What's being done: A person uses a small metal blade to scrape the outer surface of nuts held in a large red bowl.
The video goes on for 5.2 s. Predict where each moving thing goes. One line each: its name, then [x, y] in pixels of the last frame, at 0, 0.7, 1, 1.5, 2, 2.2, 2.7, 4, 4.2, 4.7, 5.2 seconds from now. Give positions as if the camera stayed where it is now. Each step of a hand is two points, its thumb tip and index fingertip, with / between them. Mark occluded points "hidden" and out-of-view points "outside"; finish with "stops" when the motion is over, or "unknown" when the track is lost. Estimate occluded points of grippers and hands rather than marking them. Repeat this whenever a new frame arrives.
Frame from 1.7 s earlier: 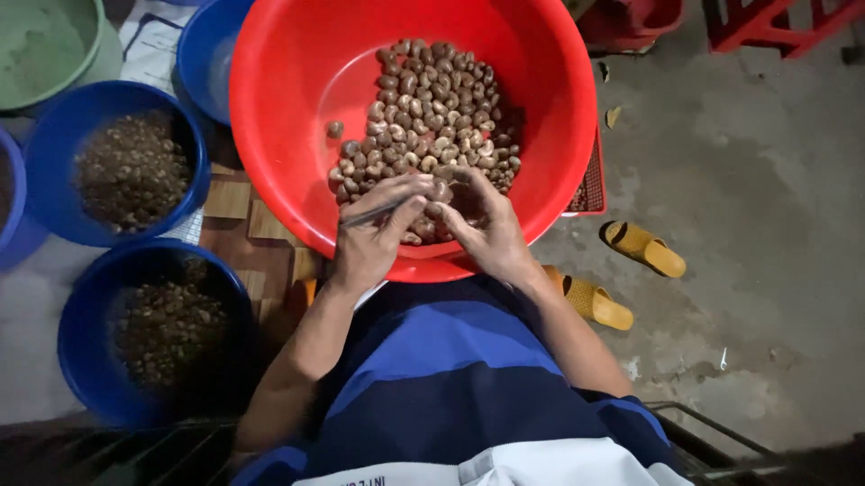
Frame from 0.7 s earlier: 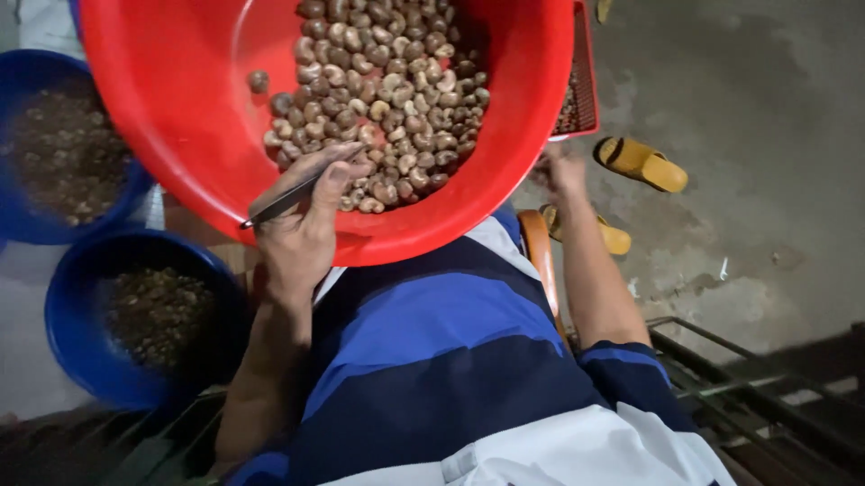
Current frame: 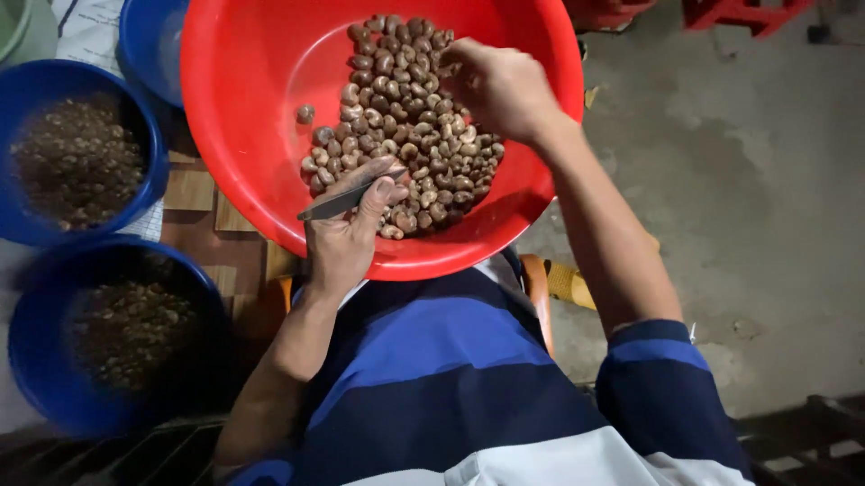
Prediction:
small metal blade: [345, 201] [340, 203] [346, 211] [359, 210] [358, 215] [359, 213] [366, 213] [362, 217] [363, 215] [356, 214] [354, 218]
brown cashew nut: hidden hidden [439, 164] [427, 186] stops
left hand: [388, 184]/[390, 160] [381, 184]/[390, 166] [388, 184]/[397, 169] [400, 193]/[408, 179] [407, 199]/[416, 186] [406, 199]/[415, 186] [408, 199]/[416, 187] [414, 205]/[420, 191] [411, 205]/[418, 191] [403, 196]/[410, 182] [404, 204]/[413, 191]
right hand: [442, 83]/[444, 63] [403, 120]/[413, 93] [428, 179]/[428, 169] [417, 203]/[422, 168] [416, 203]/[421, 163] [413, 206]/[418, 167] [418, 201]/[432, 157] [420, 203]/[425, 154] [419, 205]/[424, 155] [408, 206]/[417, 161] [412, 207]/[419, 159]

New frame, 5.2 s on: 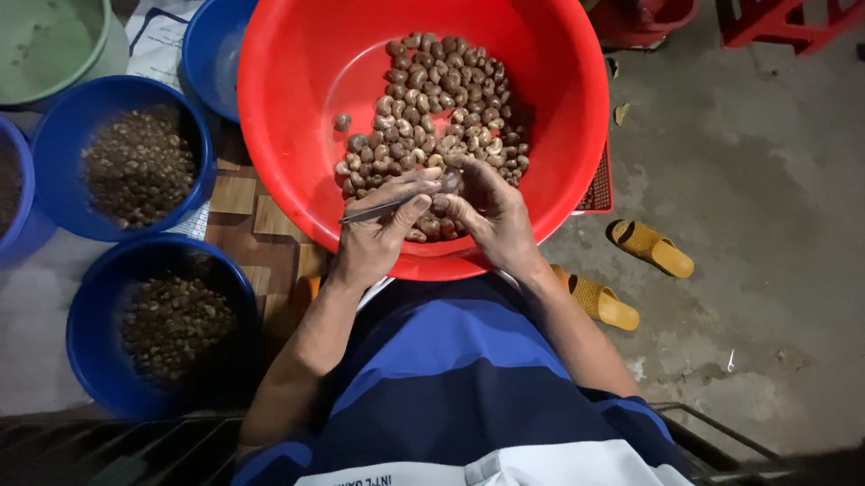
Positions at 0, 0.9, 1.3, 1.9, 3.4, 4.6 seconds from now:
right hand: [435, 201]/[444, 156] [570, 227]/[569, 232] [606, 185]/[642, 181] [457, 62]/[456, 43] [437, 205]/[448, 164] [437, 209]/[450, 165]

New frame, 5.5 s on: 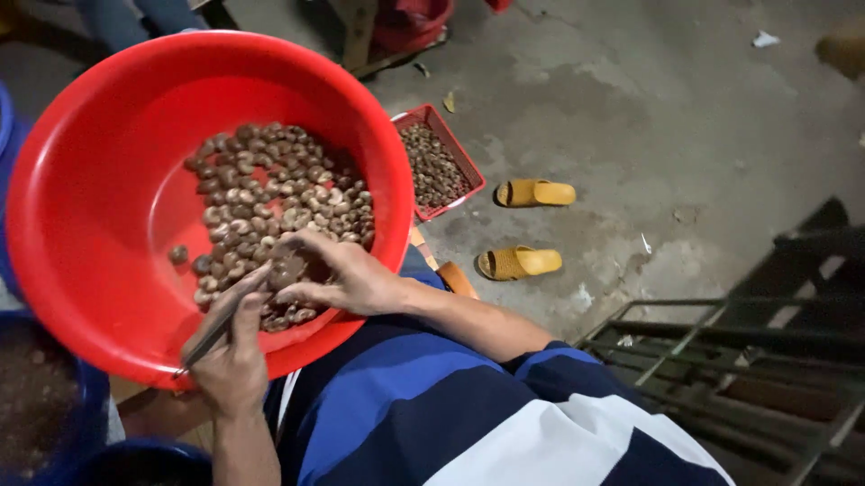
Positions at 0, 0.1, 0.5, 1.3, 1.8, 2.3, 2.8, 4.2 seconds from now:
small metal blade: [219, 331] [227, 330] [221, 329] [233, 341] [219, 343] [214, 332] [211, 333] [194, 344]
left hand: [254, 294]/[254, 280] [265, 298]/[268, 281] [262, 290]/[262, 278] [275, 300]/[271, 282] [261, 303]/[258, 282] [248, 295]/[252, 277] [243, 299]/[254, 284] [217, 304]/[220, 279]
right hand: [286, 299]/[275, 252] [291, 295]/[282, 240] [276, 309]/[257, 260] [286, 288]/[267, 259] [300, 289]/[280, 257] [435, 196]/[432, 196] [331, 128]/[309, 110] [252, 275]/[248, 271]

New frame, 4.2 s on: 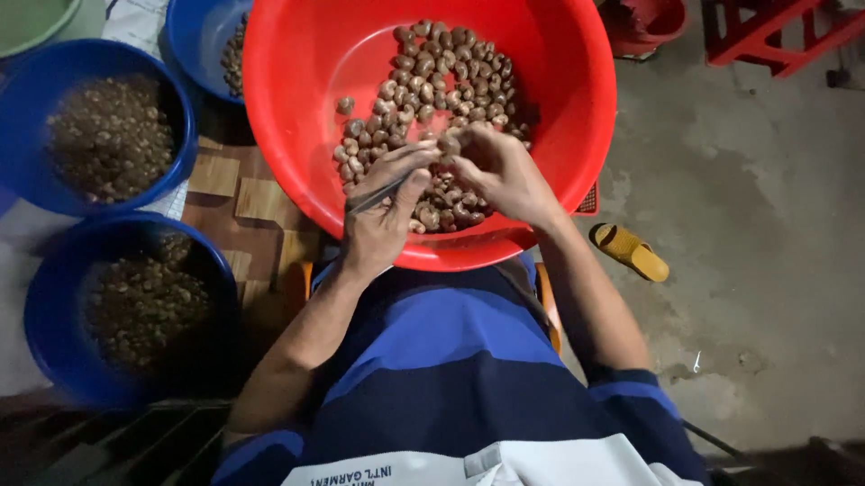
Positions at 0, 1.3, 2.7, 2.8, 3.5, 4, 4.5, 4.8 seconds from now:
small metal blade: [383, 192] [402, 196] [404, 191] [407, 192] [406, 199] [393, 202] [390, 190] [392, 184]
brown cashew nut: [449, 146] [459, 172] [449, 177] [451, 177] [465, 178] [458, 182] [504, 163] hidden
left hand: [425, 172]/[436, 152] [448, 185]/[458, 170] [445, 186]/[451, 176] [452, 186]/[456, 175] [442, 191]/[452, 182] [437, 189]/[440, 177] [432, 175]/[441, 163] [435, 166]/[446, 158]
right hand: [443, 165]/[440, 159] [450, 190]/[457, 152] [443, 193]/[456, 160] [447, 195]/[460, 160] [471, 197]/[465, 148] [457, 200]/[461, 157] [498, 176]/[516, 138] [648, 154]/[666, 155]

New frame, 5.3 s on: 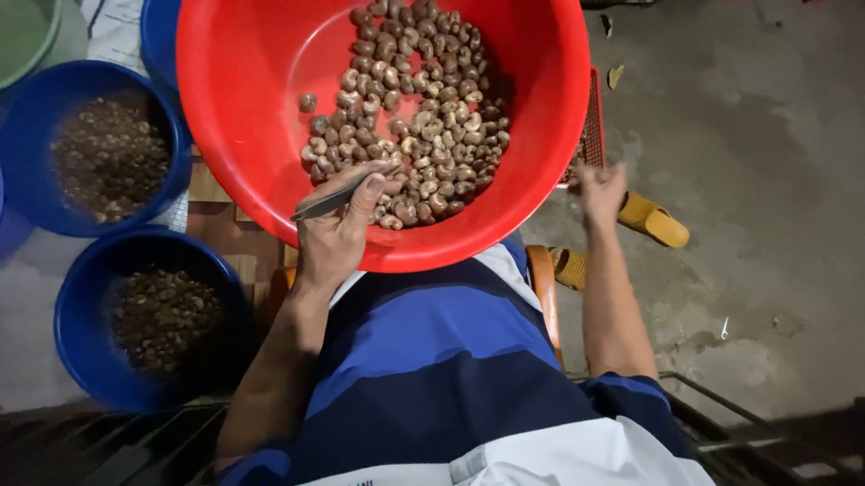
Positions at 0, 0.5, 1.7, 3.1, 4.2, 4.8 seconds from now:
small metal blade: [331, 201] [287, 191] [294, 187] [344, 203] stops
left hand: [384, 176]/[395, 166] [335, 168]/[350, 145] [332, 156]/[336, 135] [390, 186]/[393, 168] [400, 193]/[404, 174] [396, 188]/[400, 173]
right hand: [579, 163]/[597, 162] [472, 16]/outside [370, 92]/[363, 60] [413, 197]/[416, 157] [410, 193]/[418, 146] [398, 199]/[404, 156]

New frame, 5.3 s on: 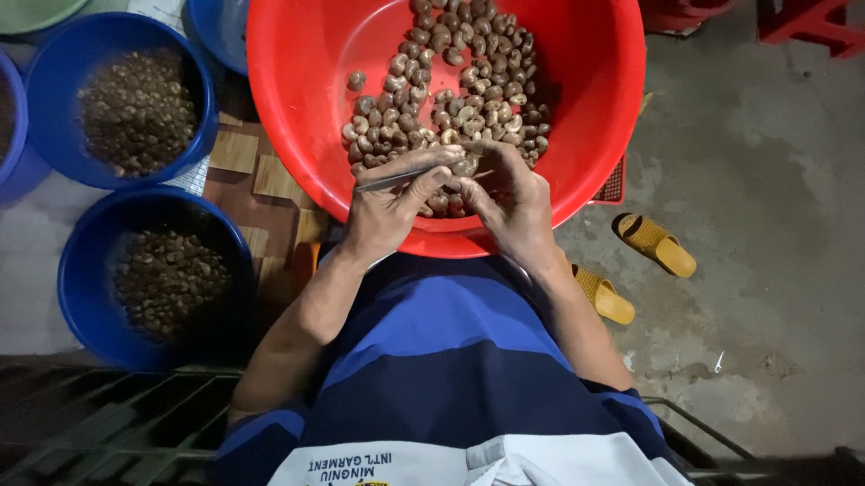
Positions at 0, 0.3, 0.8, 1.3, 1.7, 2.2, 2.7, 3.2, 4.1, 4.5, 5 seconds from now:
small metal blade: [397, 178] [396, 177] [398, 184] [390, 175] [391, 171] [372, 169] [347, 160] [347, 160] [388, 184] [385, 181] [392, 181]
brown cashew nut: hidden hidden hidden hidden hidden hidden hidden [431, 56] [461, 156] [457, 165] [457, 164]
left hand: [446, 165]/[454, 150] [446, 167]/[450, 156] [459, 175]/[462, 161] [443, 162]/[449, 149] [447, 158]/[454, 147] [421, 152]/[432, 135] [382, 141]/[392, 126] [385, 143]/[395, 124] [444, 173]/[450, 153] stops
right hand: [452, 179]/[469, 146] [443, 183]/[459, 153] [462, 184]/[467, 148] [602, 132]/[617, 111] [600, 194]/[602, 202] [716, 49]/[730, 32] [439, 53]/[429, 22] [429, 60]/[430, 38] [456, 173]/[453, 127] [449, 184]/[455, 143] [439, 181]/[447, 136]

